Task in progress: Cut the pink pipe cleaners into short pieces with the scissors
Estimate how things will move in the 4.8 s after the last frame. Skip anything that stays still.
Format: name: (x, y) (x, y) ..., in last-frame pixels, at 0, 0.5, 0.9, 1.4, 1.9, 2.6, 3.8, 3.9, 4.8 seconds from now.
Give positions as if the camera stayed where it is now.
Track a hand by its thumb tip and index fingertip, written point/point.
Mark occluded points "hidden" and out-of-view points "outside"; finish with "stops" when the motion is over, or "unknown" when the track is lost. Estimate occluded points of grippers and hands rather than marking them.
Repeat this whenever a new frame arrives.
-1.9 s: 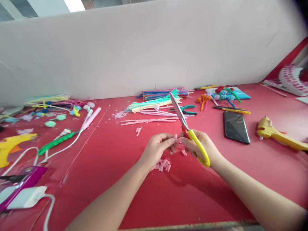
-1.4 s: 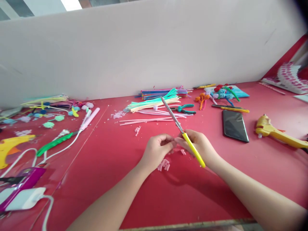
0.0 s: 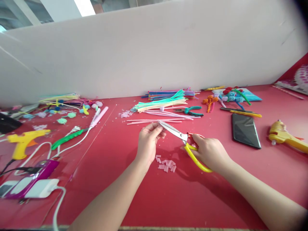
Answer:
scissors with yellow and red handles: (185, 139) (191, 136) (195, 134) (188, 136) (185, 139) (186, 139) (194, 135) (192, 136) (193, 131)
short pink pipe cleaner piece: (160, 123) (178, 136) (187, 145) (173, 132) (161, 125) (161, 124) (187, 147) (186, 147) hidden
left hand: (162, 128)/(163, 126) (176, 136)/(178, 137) (187, 145)/(189, 152) (173, 134)/(174, 134) (163, 130)/(164, 129) (163, 128)/(165, 126) (187, 149)/(186, 152) (188, 151)/(186, 154) (161, 148)/(162, 149)
right hand: (187, 147)/(195, 145) (189, 144)/(192, 146) (191, 146)/(194, 149) (188, 144)/(196, 146) (188, 147)/(195, 144) (188, 147)/(198, 146) (190, 146)/(190, 148) (190, 147)/(192, 150) (194, 138)/(200, 143)

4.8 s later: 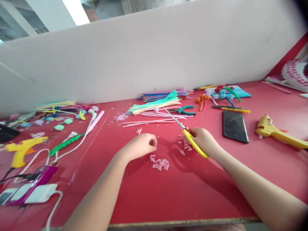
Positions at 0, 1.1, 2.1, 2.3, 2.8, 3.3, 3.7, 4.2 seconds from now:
scissors with yellow and red handles: (185, 130) (182, 135) (178, 139) (178, 139) (178, 139) (178, 139) (182, 135) (181, 138)
short pink pipe cleaner piece: hidden (178, 146) (152, 125) (151, 125) (151, 125) (151, 126) (167, 135) (175, 146)
left hand: (154, 148)/(156, 149) (179, 147)/(179, 150) (154, 130)/(156, 130) (154, 130)/(155, 131) (153, 131)/(155, 130) (153, 130)/(155, 129) (166, 137)/(169, 140) (176, 149)/(177, 151)
right hand: (186, 137)/(192, 141) (182, 146)/(185, 149) (179, 148)/(187, 145) (180, 149)/(186, 145) (179, 148)/(186, 144) (180, 147)/(187, 144) (179, 142)/(184, 145) (179, 148)/(182, 150)

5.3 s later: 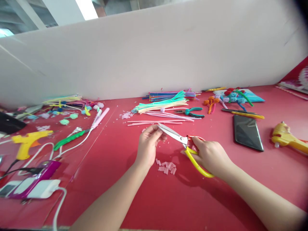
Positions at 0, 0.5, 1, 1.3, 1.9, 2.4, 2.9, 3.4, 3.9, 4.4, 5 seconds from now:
scissors with yellow and red handles: (185, 142) (185, 143) (195, 136) (195, 138) (188, 139) (185, 142) (185, 142) (187, 142) (196, 136) (192, 138) (187, 140)
short pink pipe cleaner piece: (160, 126) (160, 126) (181, 141) (186, 150) (169, 132) (160, 126) (160, 126) (163, 127) (185, 146) (185, 148) (167, 130)
left hand: (162, 131)/(163, 131) (162, 131)/(164, 131) (181, 144)/(184, 148) (186, 150)/(187, 158) (170, 136)/(171, 135) (162, 132)/(164, 132) (162, 132)/(164, 130) (163, 131)/(164, 130) (184, 147)/(186, 155) (175, 145)/(175, 142) (168, 135)/(168, 134)
right hand: (188, 151)/(195, 147) (188, 152)/(195, 149) (189, 145)/(189, 147) (191, 151)/(193, 153) (187, 148)/(196, 149) (187, 151)/(195, 149) (188, 151)/(195, 149) (188, 149)/(196, 151) (189, 145)/(188, 149) (189, 148)/(191, 151) (186, 149)/(194, 150)

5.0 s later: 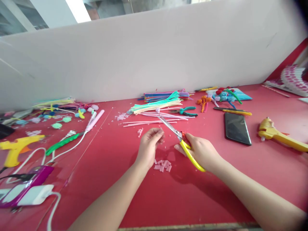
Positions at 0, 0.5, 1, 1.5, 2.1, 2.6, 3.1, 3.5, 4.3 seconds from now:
scissors with yellow and red handles: (181, 138) (178, 142) (179, 142) (185, 136) (188, 133) (187, 132) (184, 133) (175, 147) (182, 138)
short pink pipe cleaner piece: (161, 129) (155, 127) (155, 126) (169, 135) hidden hidden hidden hidden hidden
short pink pipe cleaner piece: hidden hidden hidden hidden hidden (155, 161) (155, 155) (170, 155) (176, 145)
left hand: (162, 134)/(162, 133) (157, 132)/(157, 129) (156, 131)/(157, 128) (169, 138)/(170, 139) (161, 136)/(162, 139) (153, 158)/(157, 159) (153, 158)/(153, 158) (168, 158)/(170, 158) (177, 148)/(177, 147)
right hand: (180, 146)/(188, 147) (180, 149)/(188, 147) (180, 149)/(189, 149) (182, 143)/(185, 147) (191, 140)/(193, 144) (190, 138)/(197, 142) (187, 142)/(193, 145) (177, 156)/(185, 158) (181, 147)/(183, 149)

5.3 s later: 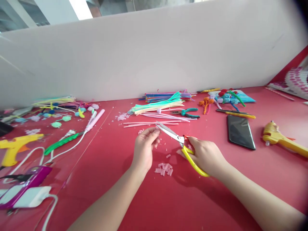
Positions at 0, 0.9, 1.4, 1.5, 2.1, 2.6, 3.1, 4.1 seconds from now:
scissors with yellow and red handles: (182, 142) (181, 144) (181, 144) (181, 144) (192, 135) (182, 136) (180, 144) (180, 144)
short pink pipe cleaner piece: (158, 127) (155, 128) (155, 127) (155, 127) (180, 145) (175, 142) (157, 129) (157, 129)
left hand: (159, 133)/(159, 131) (157, 133)/(158, 132) (158, 132)/(158, 131) (157, 133)/(158, 131) (179, 147)/(180, 151) (178, 148)/(178, 149) (159, 135)/(160, 132) (159, 133)/(159, 132)
right hand: (183, 151)/(191, 148) (183, 151)/(190, 148) (184, 151)/(192, 150) (184, 151)/(192, 151) (185, 146)/(184, 147) (183, 145)/(190, 149) (182, 151)/(188, 147) (182, 152)/(191, 151)

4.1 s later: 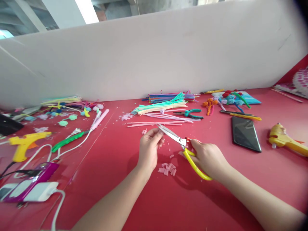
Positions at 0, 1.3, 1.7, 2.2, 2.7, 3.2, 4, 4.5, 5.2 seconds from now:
scissors with yellow and red handles: (184, 144) (187, 138) (183, 142) (184, 144) (184, 144) (184, 144) (190, 140) (196, 138) (188, 143)
short pink pipe cleaner piece: (161, 128) (180, 144) (161, 127) (159, 129) (159, 129) (159, 128) (173, 134) (185, 148) (167, 131)
left hand: (163, 133)/(163, 132) (181, 146)/(180, 148) (163, 133)/(164, 133) (161, 133)/(162, 134) (161, 134)/(162, 133) (161, 133)/(163, 132) (172, 137)/(175, 139) (185, 150)/(185, 152) (167, 135)/(168, 134)
right hand: (186, 152)/(195, 152) (185, 146)/(192, 150) (185, 151)/(191, 147) (186, 151)/(192, 147) (185, 152)/(194, 149) (186, 152)/(196, 151) (188, 146)/(193, 149) (190, 148)/(190, 150) (185, 152)/(194, 153)

